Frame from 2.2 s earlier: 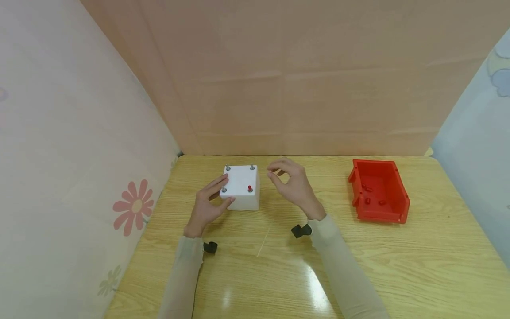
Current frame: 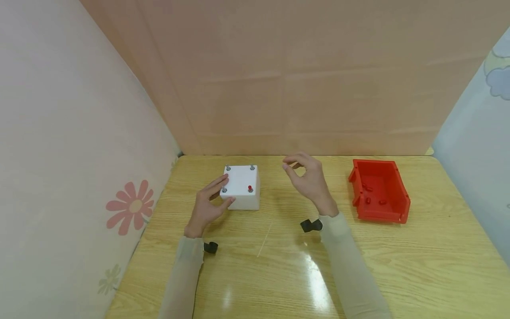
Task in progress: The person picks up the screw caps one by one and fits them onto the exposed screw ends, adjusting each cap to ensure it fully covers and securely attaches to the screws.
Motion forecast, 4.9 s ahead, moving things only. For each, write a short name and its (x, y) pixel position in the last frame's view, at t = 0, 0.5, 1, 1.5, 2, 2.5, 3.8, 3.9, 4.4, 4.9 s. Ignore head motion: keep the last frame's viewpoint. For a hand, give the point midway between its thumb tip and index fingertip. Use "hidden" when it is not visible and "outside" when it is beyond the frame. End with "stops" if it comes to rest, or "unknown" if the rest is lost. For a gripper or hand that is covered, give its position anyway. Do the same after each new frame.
right hand: (287, 165) (292, 162) (300, 159) (310, 157) (323, 157) (333, 159) (357, 161) (358, 161) (363, 164) (364, 167)

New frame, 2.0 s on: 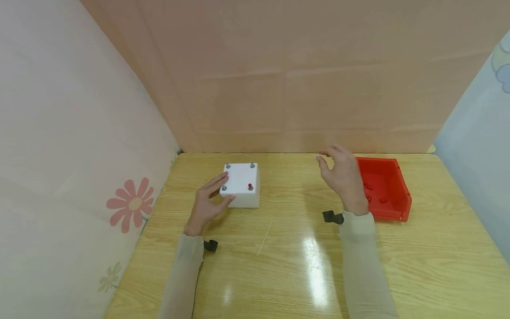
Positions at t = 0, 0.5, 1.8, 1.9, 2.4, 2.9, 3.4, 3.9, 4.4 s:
right hand: (324, 156) (334, 157) (358, 159) (359, 160) (364, 163) (365, 166) (369, 167) (371, 172) (371, 177)

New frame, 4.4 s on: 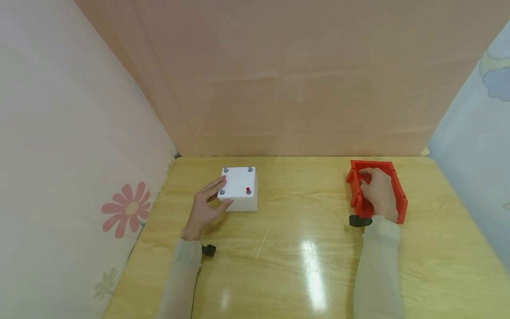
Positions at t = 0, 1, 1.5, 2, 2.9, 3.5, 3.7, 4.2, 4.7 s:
small red screw cap: hidden (363, 185) (364, 184) (363, 181) (365, 179) (366, 176) (367, 175) (368, 172) (362, 167)
right hand: (367, 179) (363, 186) (366, 188) (365, 184) (372, 182) (373, 178) (374, 177) (375, 173) (369, 167)

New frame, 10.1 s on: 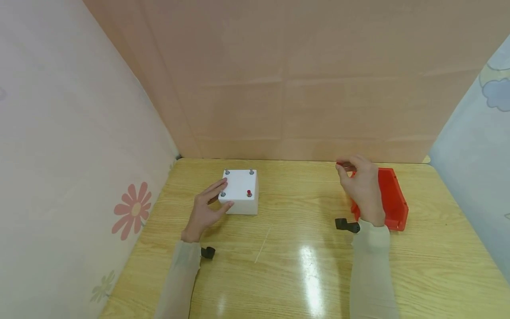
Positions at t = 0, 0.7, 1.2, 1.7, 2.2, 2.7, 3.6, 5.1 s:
small red screw cap: (337, 163) (332, 163) (331, 163) (328, 164) (324, 165) (320, 164) (314, 165) (304, 169)
right hand: (342, 164) (337, 165) (336, 165) (335, 165) (330, 166) (325, 167) (319, 168) (308, 171)

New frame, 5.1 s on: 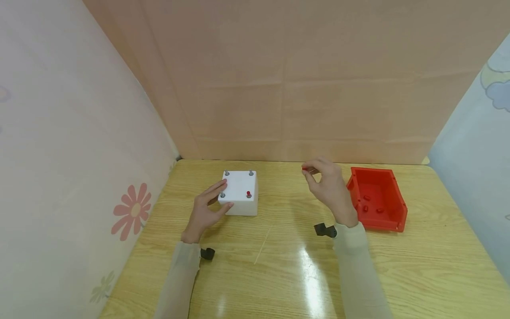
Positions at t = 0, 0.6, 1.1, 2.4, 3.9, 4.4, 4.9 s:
small red screw cap: (304, 169) (301, 170) (297, 171) (288, 175) (275, 178) (271, 179) (265, 179)
right hand: (308, 171) (305, 172) (300, 174) (291, 178) (277, 182) (273, 182) (267, 183)

